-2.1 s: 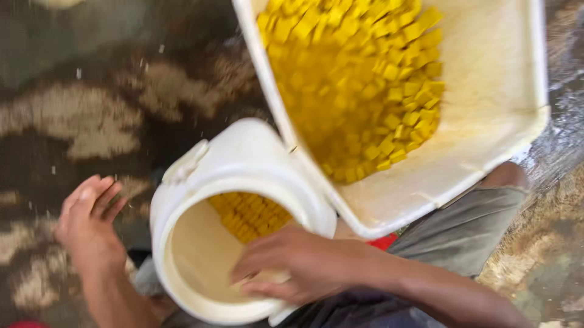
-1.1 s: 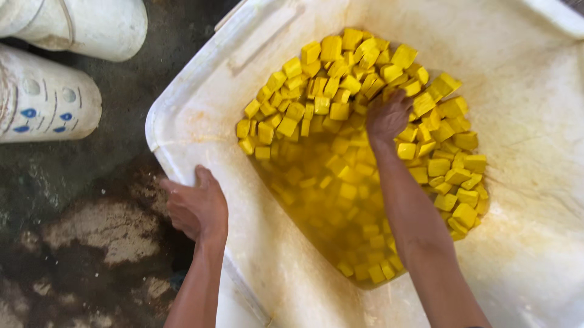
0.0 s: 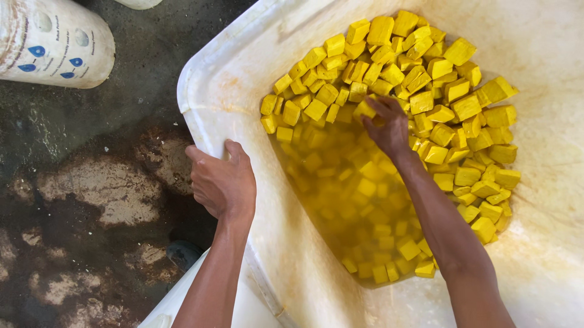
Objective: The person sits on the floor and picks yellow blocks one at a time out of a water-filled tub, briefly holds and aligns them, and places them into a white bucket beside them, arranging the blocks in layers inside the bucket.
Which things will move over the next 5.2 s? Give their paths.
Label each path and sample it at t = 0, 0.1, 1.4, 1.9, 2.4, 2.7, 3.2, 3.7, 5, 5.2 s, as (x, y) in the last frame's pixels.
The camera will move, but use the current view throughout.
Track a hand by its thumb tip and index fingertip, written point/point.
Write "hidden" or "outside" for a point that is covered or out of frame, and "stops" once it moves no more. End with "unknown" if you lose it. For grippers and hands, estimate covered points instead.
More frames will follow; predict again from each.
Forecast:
stack of yellow blocks: (367, 109) (363, 111) (318, 100) (310, 103) (288, 123) (282, 125) (280, 122) (309, 161) outside outside
left hand: (230, 142)/(211, 155) (229, 142)/(211, 155) (227, 143)/(209, 156) (227, 139)/(209, 154) (227, 139)/(212, 155) (226, 140)/(210, 155) (226, 139)/(212, 155) (227, 136)/(212, 147) outside outside
right hand: (363, 115)/(368, 94) (357, 121)/(360, 99) (312, 115)/(321, 83) (300, 122)/(309, 83) (277, 136)/(289, 106) (274, 145)/(275, 109) (278, 145)/(278, 104) (308, 173)/(312, 137) outside outside

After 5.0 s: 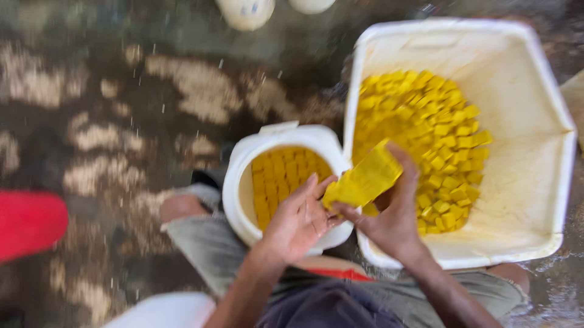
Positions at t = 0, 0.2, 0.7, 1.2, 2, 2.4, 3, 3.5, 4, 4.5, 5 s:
stack of yellow blocks: (364, 179) (331, 184) hidden hidden hidden hidden hidden hidden hidden hidden hidden
small stack of yellow blocks: hidden hidden hidden hidden hidden hidden hidden (367, 196) (390, 209) hidden hidden
left hand: (310, 174)/(341, 176) (213, 154)/(233, 144) (201, 112)/(205, 109) (181, 132)/(193, 134) (194, 119)/(201, 119) (199, 129)/(197, 126) (202, 134)/(201, 131) (217, 127)/(215, 125) (224, 111)/(223, 109) (216, 112)/(216, 108) (204, 126)/(209, 129)
right hand: (336, 209)/(384, 149) (321, 210)/(332, 151) (260, 193)/(264, 161) (273, 199)/(273, 178) (262, 227)/(248, 215) (366, 191)/(373, 173) (366, 200)/(365, 185) (360, 196)/(363, 184) (389, 221)/(379, 197) (265, 178)/(272, 171) (266, 190)/(270, 187)

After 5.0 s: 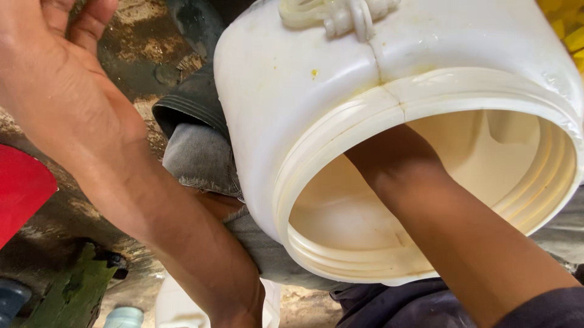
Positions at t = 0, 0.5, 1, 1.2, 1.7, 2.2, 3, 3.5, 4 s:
left hand: (44, 5)/(72, 6) outside outside unknown
right hand: (281, 84)/(285, 73) (282, 79)/(286, 77) outside (578, 34)/(571, 24) outside outside outside outside outside

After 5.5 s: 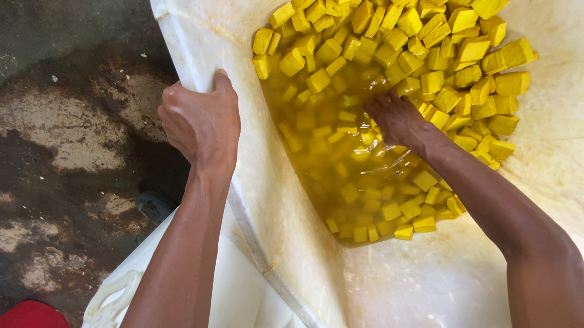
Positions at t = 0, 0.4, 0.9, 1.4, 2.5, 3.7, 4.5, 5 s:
stack of yellow blocks: (371, 133) (384, 127) outside outside outside hidden hidden hidden
left hand: (222, 75)/(206, 93) (221, 71)/(203, 88) outside/(339, 273) outside/(318, 327) outside outside outside/(17, 278) outside
right hand: (388, 134)/(368, 106) (385, 142)/(390, 106) outside outside outside (235, 315)/(235, 286) (215, 289)/(217, 276) (364, 293)/(355, 271)

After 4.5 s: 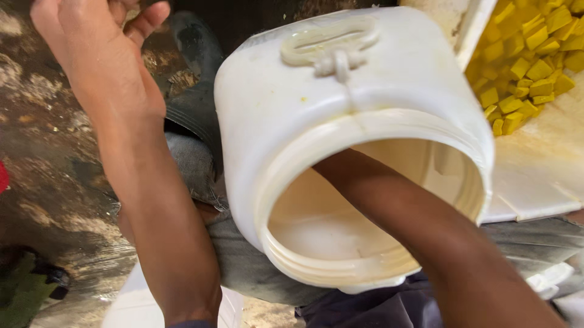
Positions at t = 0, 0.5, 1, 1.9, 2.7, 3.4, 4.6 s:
stack of yellow blocks: hidden hidden hidden hidden outside outside (476, 7)
right hand: (282, 148)/(281, 139) (515, 149)/(505, 132) outside outside outside outside (450, 21)/outside

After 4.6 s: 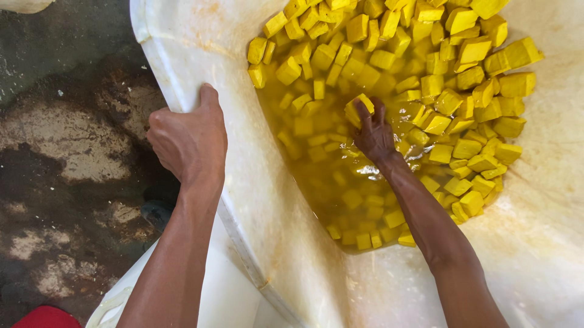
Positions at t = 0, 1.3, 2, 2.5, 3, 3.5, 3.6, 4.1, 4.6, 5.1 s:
stack of yellow blocks: (360, 110) outside hidden hidden hidden hidden hidden hidden hidden hidden
right hand: (350, 123)/(357, 94) outside (206, 309)/(202, 271) (215, 292)/(213, 261) (221, 290)/(220, 266) (230, 280)/(232, 263) (229, 280)/(231, 264) outside (387, 174)/(380, 167) (353, 152)/(363, 139)

